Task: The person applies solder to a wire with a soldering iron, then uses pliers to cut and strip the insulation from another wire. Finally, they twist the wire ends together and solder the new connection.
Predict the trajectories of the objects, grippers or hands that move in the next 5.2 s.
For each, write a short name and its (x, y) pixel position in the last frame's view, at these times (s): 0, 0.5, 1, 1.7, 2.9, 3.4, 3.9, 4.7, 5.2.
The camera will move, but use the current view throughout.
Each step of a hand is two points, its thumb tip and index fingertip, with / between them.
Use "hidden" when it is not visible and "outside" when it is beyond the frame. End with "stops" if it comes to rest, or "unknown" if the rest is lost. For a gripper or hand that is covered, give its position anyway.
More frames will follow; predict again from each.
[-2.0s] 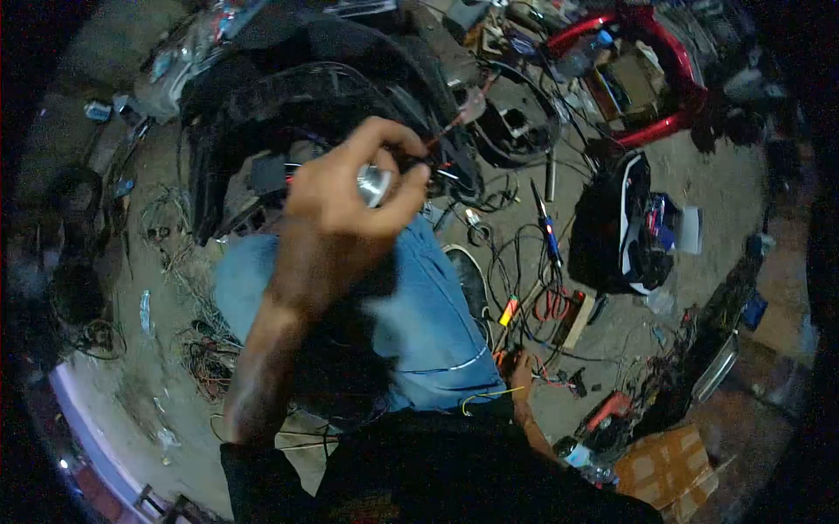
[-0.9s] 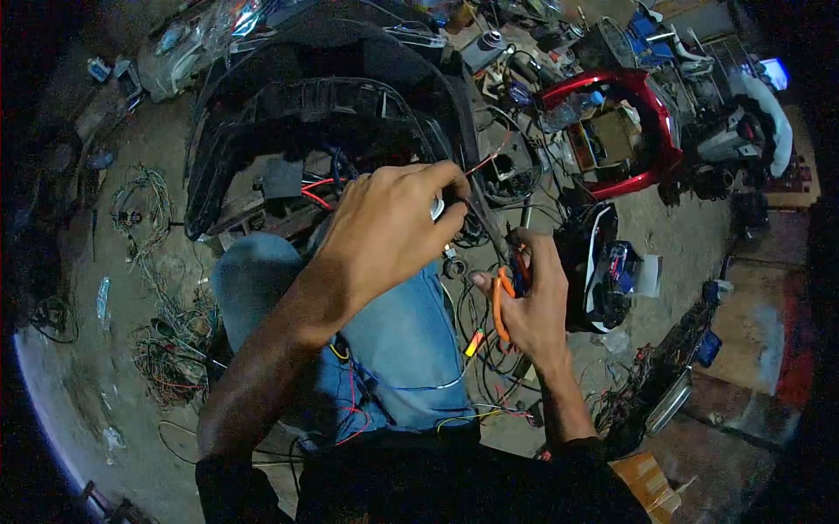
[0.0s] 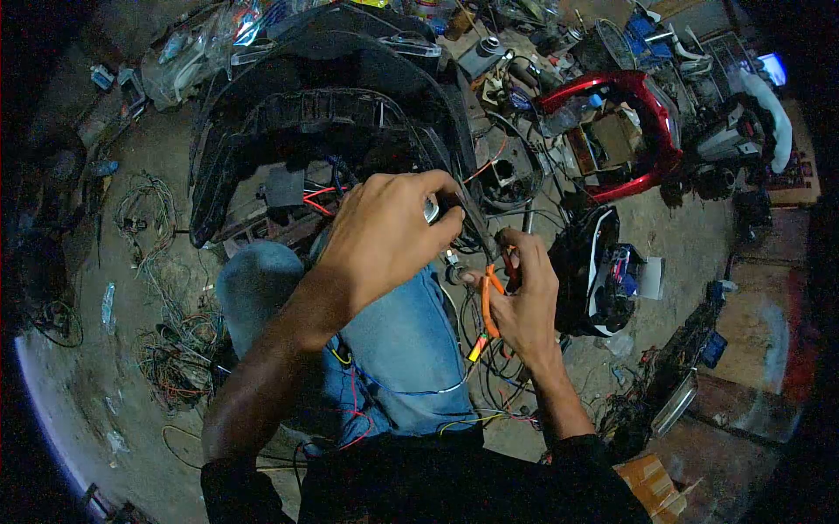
orange-handled scissors: (496, 266) (498, 270) (520, 340) (480, 377) stops
blue soldering iron: (523, 275) (523, 275) (523, 275) (523, 275) (558, 298) (586, 297) (615, 281) (574, 263) (561, 259)
small spool of solder: (431, 207) (431, 210) (403, 207) (390, 177) (368, 180) (332, 188) (306, 168) (440, 206) (445, 208)
left hand: (453, 215)/(444, 197) (456, 215)/(445, 201) (439, 207)/(428, 178) (425, 174)/(425, 175) (414, 179)/(405, 177) (398, 158)/(395, 154) (355, 159)/(362, 162) (461, 207)/(453, 190) (456, 208)/(454, 190)
right hand: (467, 277)/(504, 239) (475, 279)/(503, 245) (516, 335)/(535, 316) (513, 319)/(521, 306) (559, 309)/(559, 303) (614, 307)/(599, 301) (640, 301)/(622, 303) (619, 280)/(601, 265) (611, 277)/(591, 265)

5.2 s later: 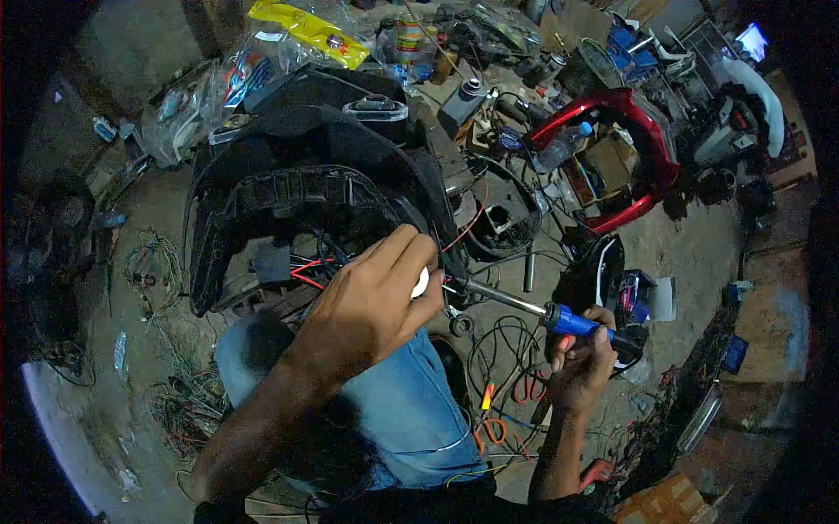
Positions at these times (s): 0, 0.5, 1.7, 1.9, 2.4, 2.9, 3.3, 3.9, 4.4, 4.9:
blue soldering iron: (551, 316) (551, 316) (547, 315) (549, 314) (548, 315) (547, 315) (546, 315) (546, 314) (550, 315) (571, 307)
small spool of solder: (419, 283) (422, 286) (423, 285) (423, 285) (426, 287) (428, 287) (428, 287) (430, 288) (379, 268) (240, 413)
left hand: (431, 281)/(426, 264) (435, 287)/(425, 269) (437, 286)/(424, 269) (437, 287)/(429, 266) (437, 286)/(431, 263) (438, 288)/(431, 266) (439, 287)/(433, 265) (440, 288)/(436, 262) (405, 262)/(392, 248) (243, 414)/(250, 390)

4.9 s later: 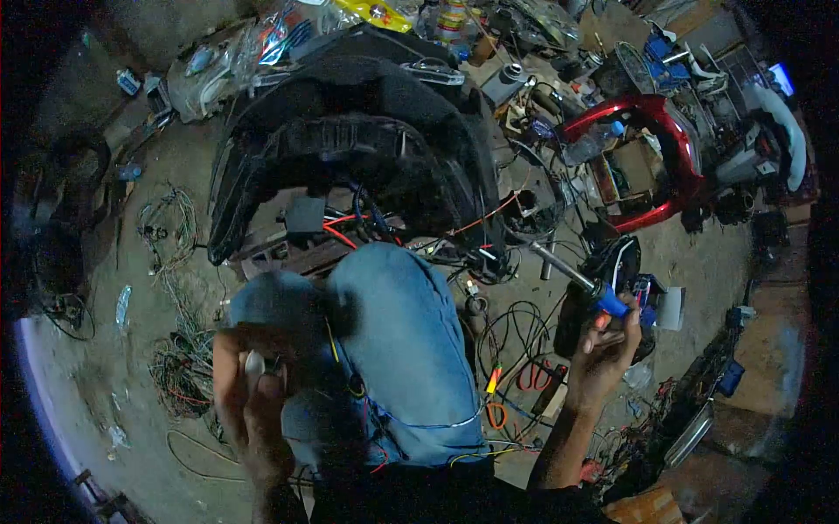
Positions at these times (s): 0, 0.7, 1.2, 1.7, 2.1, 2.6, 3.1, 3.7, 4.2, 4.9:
blue soldering iron: (596, 292) (633, 294) (642, 307) (648, 298) (644, 304) (628, 315) (549, 320) (545, 310) stops
small spool of solder: (258, 365) hidden hidden (273, 481) (276, 474) (228, 439) (216, 378) (210, 394) (385, 456) (431, 410)
red wire: (376, 445) (313, 455) (324, 446) (298, 440) (316, 440) (266, 408) (291, 326) (282, 324) (347, 372) (445, 427)
left hand: (264, 365)/(272, 340) (232, 437)/(236, 427) (222, 468)/(233, 470) (272, 468)/(281, 464) (258, 459)/(267, 437) (219, 419)/(212, 400) (171, 361)/(191, 311) (168, 373)/(191, 319) (436, 454)/(424, 427) (399, 360)/(396, 360)
right hand: (644, 312)/(623, 295) (654, 344)/(640, 321) (657, 355)/(644, 338) (659, 342)/(642, 322) (657, 347)/(646, 332) (650, 346)/(631, 335) (564, 332)/(547, 323) (563, 332)/(552, 324) (520, 397)/(529, 317) (453, 416)/(425, 402)

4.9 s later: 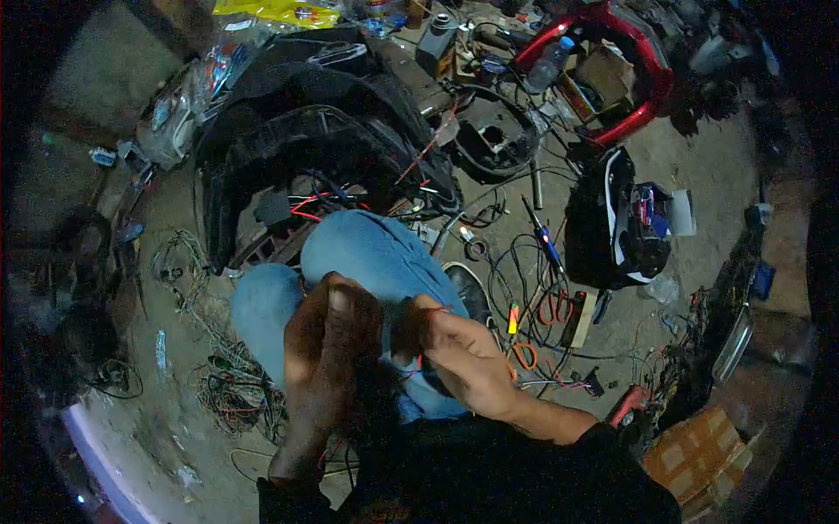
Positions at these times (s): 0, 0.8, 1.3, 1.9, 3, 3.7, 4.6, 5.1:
small spool of solder: (374, 336) (413, 290) (343, 325) (246, 373) hidden hidden (449, 344) (296, 357)
white wire: (478, 354) (478, 354) (478, 354) (478, 354) (463, 354) (476, 347) (508, 302) (454, 361)
red wire: (417, 360) (407, 374) (282, 424) hidden (273, 377) stops
left hand: (329, 293)/(346, 300) (451, 286)/(430, 289) (262, 349)/(268, 335) (266, 393)/(259, 372) (208, 250)/(235, 255) (294, 281)/(290, 298) (495, 352)/(468, 358) (336, 334)/(345, 325)
right hand: (424, 348)/(398, 340) (433, 342)/(407, 311) (536, 373)/(534, 348) (536, 340)/(533, 327) (499, 361)/(502, 353) (477, 311)/(473, 319) (527, 353)/(514, 289) (479, 314)/(493, 273)

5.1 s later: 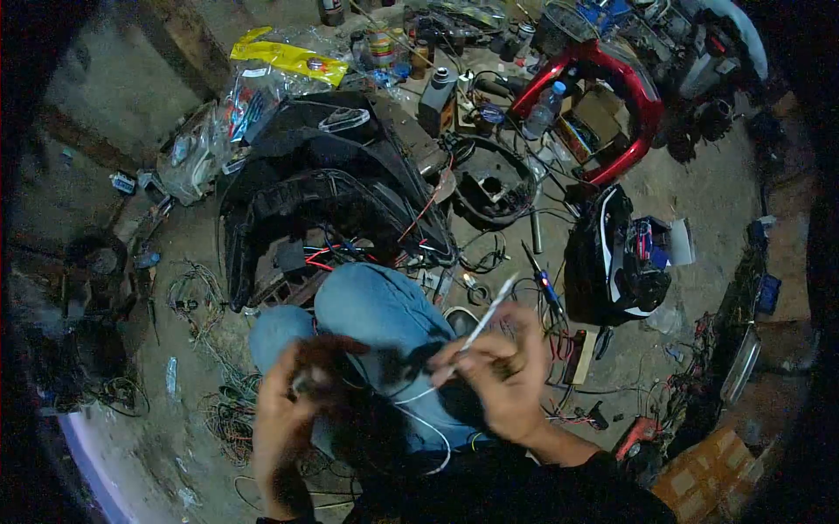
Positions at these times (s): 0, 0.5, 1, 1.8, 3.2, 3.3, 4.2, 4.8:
orange-handled scissors: (519, 388) (519, 388) (519, 388) (519, 388) (517, 390) (515, 390) (552, 396) (514, 378)
small spool of solder: (309, 384) (369, 333) hidden hidden hidden hidden (409, 370) (427, 385)
white wire: (433, 389) (427, 431) (438, 424) (450, 427) (458, 406) (455, 409) (430, 451) (455, 451)
left hand: (343, 367)/(351, 360) (405, 315)/(421, 323) (419, 318)/(430, 347) (466, 338)/(457, 368) (413, 304)/(410, 318) (409, 307)/(407, 317) (447, 368)/(436, 368) (469, 384)/(455, 379)
right hand: (462, 354)/(476, 319) (415, 366)/(415, 338) (463, 326)/(455, 300) (487, 335)/(480, 327) (523, 386)/(529, 379) (517, 393)/(526, 381) (523, 408)/(547, 348) (501, 419)/(526, 353)

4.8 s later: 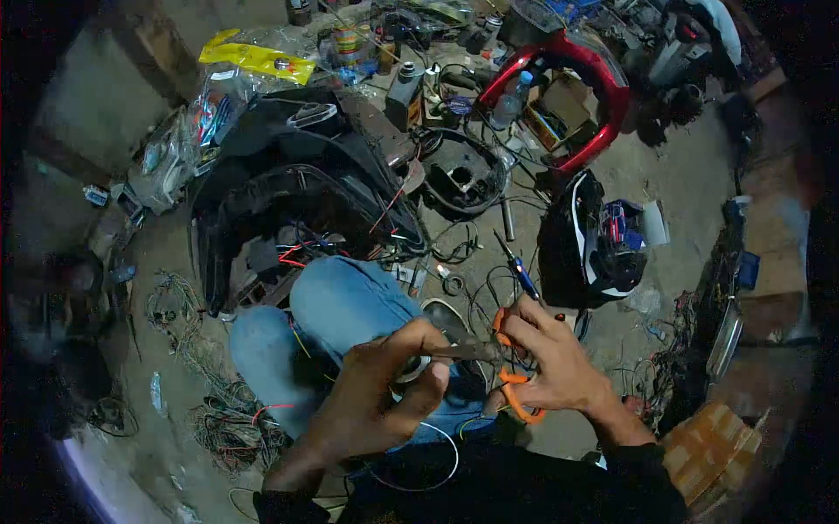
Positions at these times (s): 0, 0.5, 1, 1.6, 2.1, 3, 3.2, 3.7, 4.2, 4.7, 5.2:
orange-handled scissors: (496, 355) (498, 352) (499, 350) (500, 373) (493, 373) stops
blue soldering iron: (518, 270) (518, 270) (518, 270) (518, 270) (523, 261) (491, 313) (475, 316) (461, 301) stops
small spool of solder: (408, 372) (412, 371) (414, 368) hidden hidden (372, 350) (373, 351) (375, 341) stops
white wire: (443, 435) (449, 430) (450, 428) (458, 408) (468, 400) (415, 418) (415, 413) (414, 404) stops
left hand: (450, 367)/(435, 364) (452, 363)/(443, 355) (452, 361)/(445, 353) (425, 323)/(429, 327) (423, 327)/(425, 324) (394, 336)/(388, 337) (395, 335)/(388, 334) (397, 330)/(386, 324) stops
right hand: (487, 403)/(505, 335) (488, 401)/(503, 335) (489, 402)/(508, 336) (499, 372)/(511, 362) (533, 271)/(521, 281) (597, 310)/(571, 294) (588, 315)/(565, 296) (574, 304)/(552, 296) (577, 300)/(553, 291) (575, 308)/(551, 299) (575, 310)/(553, 299)

